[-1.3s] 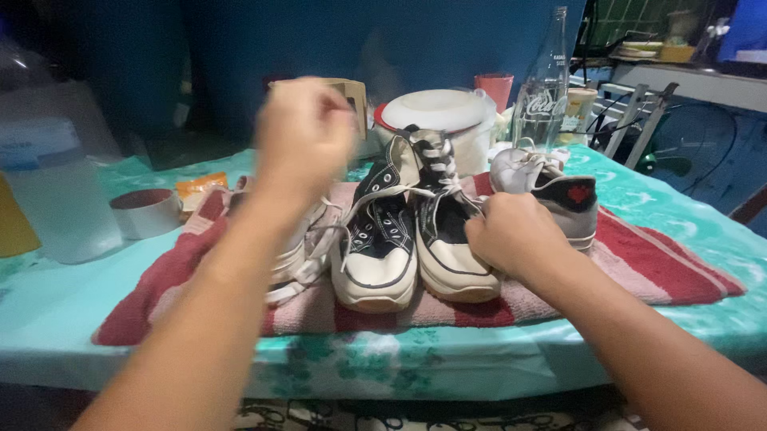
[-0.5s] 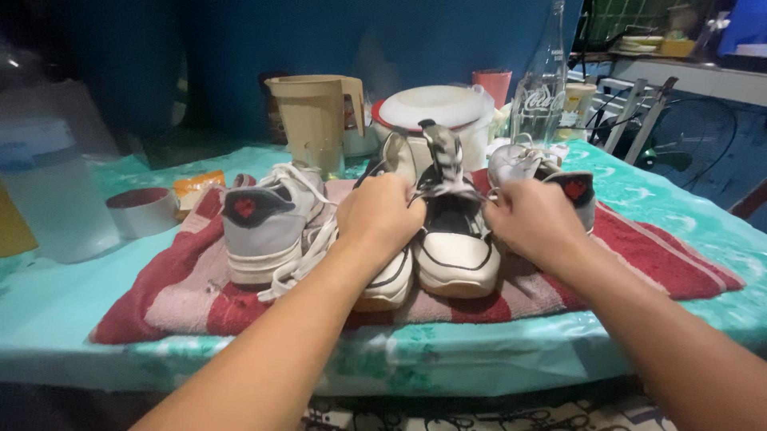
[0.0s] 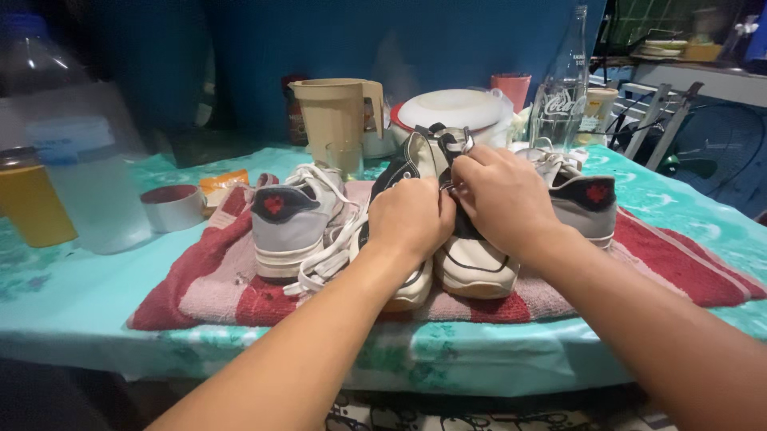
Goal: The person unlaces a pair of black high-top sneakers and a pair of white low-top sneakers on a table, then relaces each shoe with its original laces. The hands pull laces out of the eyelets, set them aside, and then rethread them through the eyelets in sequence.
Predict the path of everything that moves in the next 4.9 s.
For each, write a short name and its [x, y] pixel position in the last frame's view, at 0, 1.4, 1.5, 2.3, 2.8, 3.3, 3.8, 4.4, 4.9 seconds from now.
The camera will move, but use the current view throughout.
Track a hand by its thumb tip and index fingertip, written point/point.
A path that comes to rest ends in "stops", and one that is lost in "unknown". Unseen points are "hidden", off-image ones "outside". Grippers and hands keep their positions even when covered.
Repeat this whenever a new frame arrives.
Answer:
white shoelace: [453, 174] [498, 175] [497, 176] [456, 178] [458, 183] [458, 190] [455, 187] [497, 196] [467, 194]
right hand: [462, 190]/[464, 179] [564, 156]/[575, 153] [575, 162]/[589, 155] [463, 201]/[464, 195] [462, 203]/[466, 198] [462, 207]/[466, 200] [462, 206]/[464, 199] [578, 162]/[584, 159] [465, 217]/[482, 189]

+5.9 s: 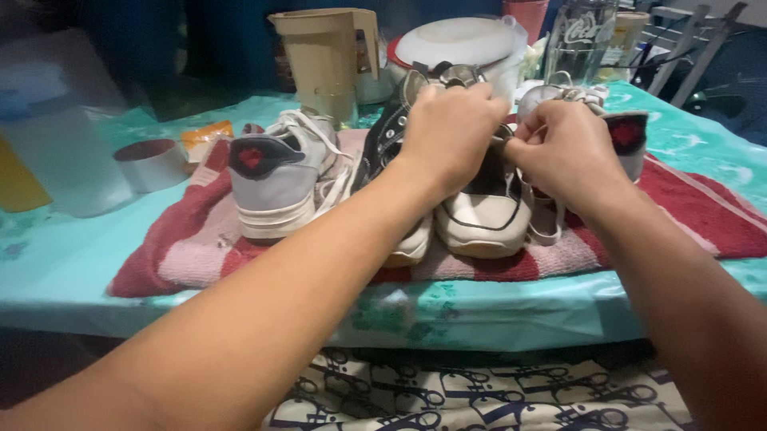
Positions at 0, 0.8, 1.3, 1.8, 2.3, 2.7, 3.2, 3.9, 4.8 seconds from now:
white shoelace: [506, 150] [502, 158] [460, 132] [444, 137] [382, 106] [398, 133] [373, 161] [487, 113] [459, 92]
left hand: [486, 130]/[496, 120] [509, 120]/[497, 136] [414, 123]/[412, 138] [387, 120]/[374, 140] [230, 46]/[244, 63] [354, 80]/[355, 100] [489, 146]/[505, 116] [452, 121]/[470, 93] [435, 85]/[421, 84]
right hand: [513, 147]/[524, 144] [507, 143]/[520, 145] [514, 143]/[532, 158] [522, 143]/[534, 157] [523, 142]/[528, 156] [515, 145]/[521, 159] [512, 140]/[528, 152] [517, 137]/[524, 149] [503, 132]/[515, 144]

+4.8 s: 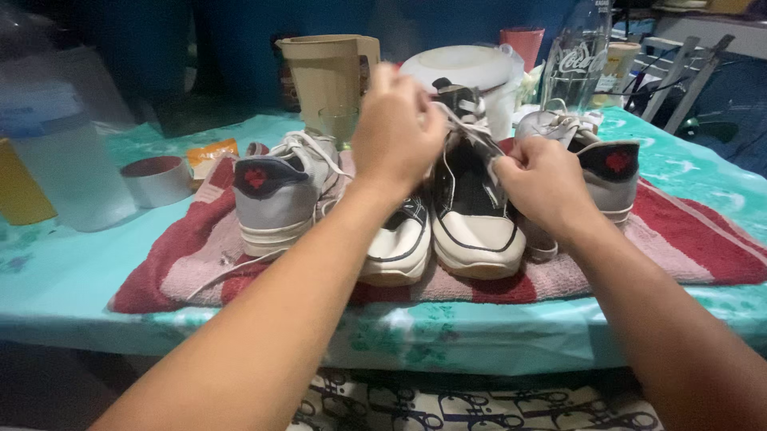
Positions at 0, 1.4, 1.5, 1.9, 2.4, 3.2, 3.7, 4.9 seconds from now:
black high-top sneaker: [475, 198] [478, 204] [477, 206] [477, 195] [479, 207] [480, 192] [479, 201] [488, 208]
white shoelace: [458, 126] [495, 148] [496, 150] [472, 128] [493, 154] [416, 149] [484, 143] [515, 185]
left hand: [436, 119]/[423, 118] [486, 150]/[494, 138] [490, 142]/[497, 133] [442, 87]/[431, 77] [508, 149]/[498, 136] [308, 71]/[296, 76] [478, 171]/[460, 156] [518, 159]/[498, 183]
right hand: [500, 163]/[512, 174] [501, 163]/[509, 170] [495, 163]/[507, 165] [504, 159]/[519, 177] [503, 163]/[516, 173] [512, 164]/[522, 179] [497, 146]/[507, 153] [506, 176]/[481, 148]

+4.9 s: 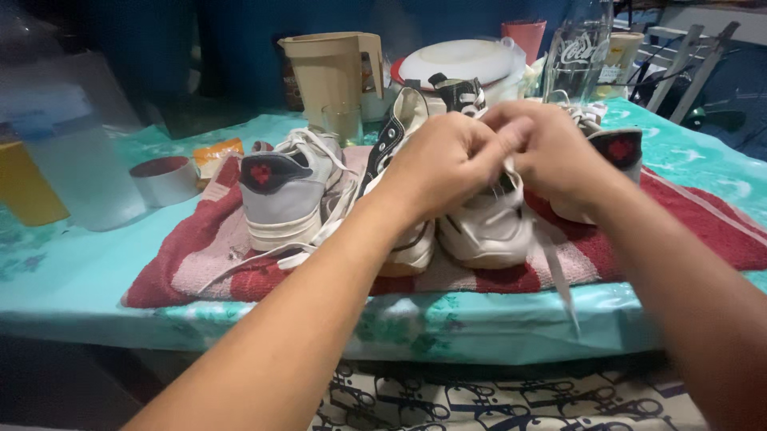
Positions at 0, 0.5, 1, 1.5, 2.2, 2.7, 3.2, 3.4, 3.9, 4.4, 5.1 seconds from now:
black high-top sneaker: [482, 198] [476, 187] [474, 187] [473, 181] [472, 181] [472, 188] [480, 190] stops
white shoelace: [509, 174] [479, 151] [476, 142] [490, 125] [488, 126] [488, 158] [450, 144] [449, 141] [479, 134] [450, 142] [470, 145]
left hand: [510, 147]/[492, 172] [440, 144]/[434, 136] [435, 138]/[426, 135] [434, 133]/[425, 133] [437, 134]/[428, 133] [440, 137]/[452, 118] [441, 142]/[427, 129] [435, 138]/[428, 136] [432, 130]/[425, 138] [439, 132]/[428, 139] [439, 136]/[428, 141]
right hand: [500, 166]/[475, 138] [470, 134]/[476, 126] [490, 110]/[494, 100] [570, 103]/[573, 94] [554, 120]/[562, 113] [537, 133]/[535, 114] [462, 131]/[467, 119] [461, 131]/[461, 122] [518, 142]/[521, 126] [459, 141]/[458, 127] [488, 157]/[491, 139]

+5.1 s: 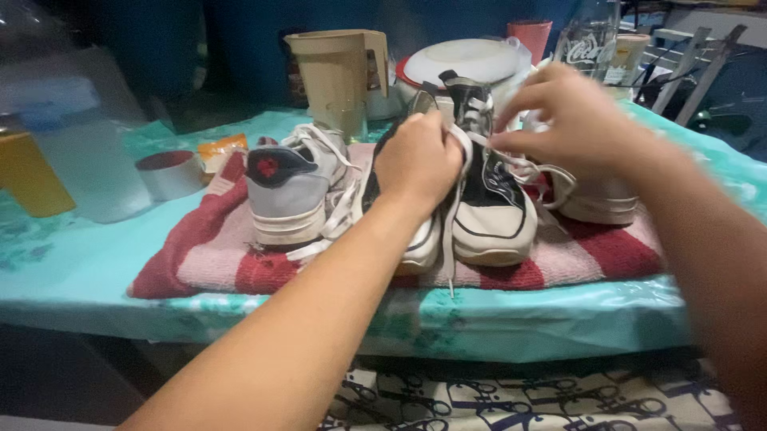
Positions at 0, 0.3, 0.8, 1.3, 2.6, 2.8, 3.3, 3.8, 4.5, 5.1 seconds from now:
white shoelace: [482, 141] [465, 143] [481, 159] [465, 139] [483, 116] [455, 112] [496, 119] [421, 102] [468, 119] [350, 83]
left hand: [451, 132]/[439, 137] [454, 135]/[442, 139] [445, 135]/[437, 137] [447, 133]/[436, 137] [459, 110]/[452, 99] [421, 88]/[418, 96] [479, 132]/[491, 102] [347, 78]/[338, 82] [443, 107]/[441, 108] [182, 18]/[171, 11]
right hand: [500, 154]/[503, 136] [476, 144]/[476, 134] [503, 184]/[504, 179] [466, 159]/[475, 136] [504, 144]/[522, 153] [506, 146]/[518, 157] [501, 145]/[512, 160] [501, 145]/[513, 167] [500, 145]/[511, 160] [501, 146]/[509, 161]

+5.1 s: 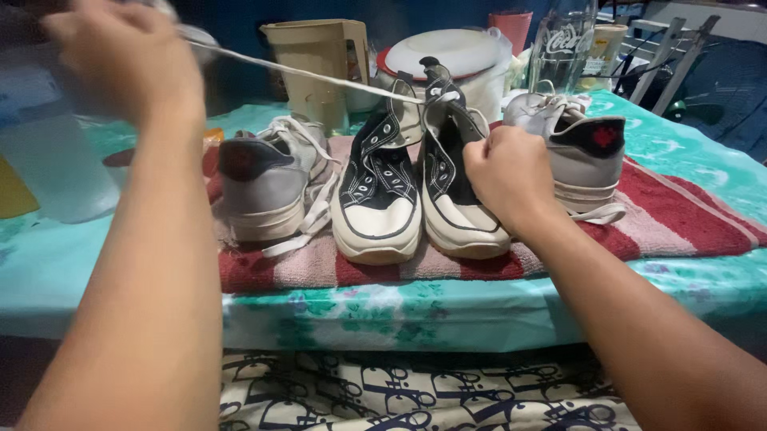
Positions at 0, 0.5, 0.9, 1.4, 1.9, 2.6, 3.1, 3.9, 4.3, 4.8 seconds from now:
black high-top sneaker: [459, 177] [460, 182] [466, 185] [468, 177] [469, 182] [469, 178] [470, 179] [469, 176] [477, 178] [474, 182]
white shoelace: [324, 79] [451, 103] [435, 98] [472, 102] [446, 100] [471, 106] [473, 99] [488, 96] [513, 111] [470, 135]
left hand: [139, 13]/[126, 6] [447, 111]/[424, 89] [427, 103]/[421, 93] [423, 103]/[417, 90] [425, 104]/[416, 93] [425, 102]/[418, 91] [429, 110]/[423, 101] [426, 111]/[419, 103] [415, 112]/[407, 102] [450, 85]/[434, 85]
right hand: [479, 140]/[489, 156] [468, 143]/[485, 150] [432, 107]/[428, 88] [483, 79]/[486, 81] [457, 107]/[464, 93] [550, 85]/[551, 67] [501, 115]/[507, 106] [526, 106]/[534, 102] [574, 103]/[583, 95] [470, 141]/[472, 135]

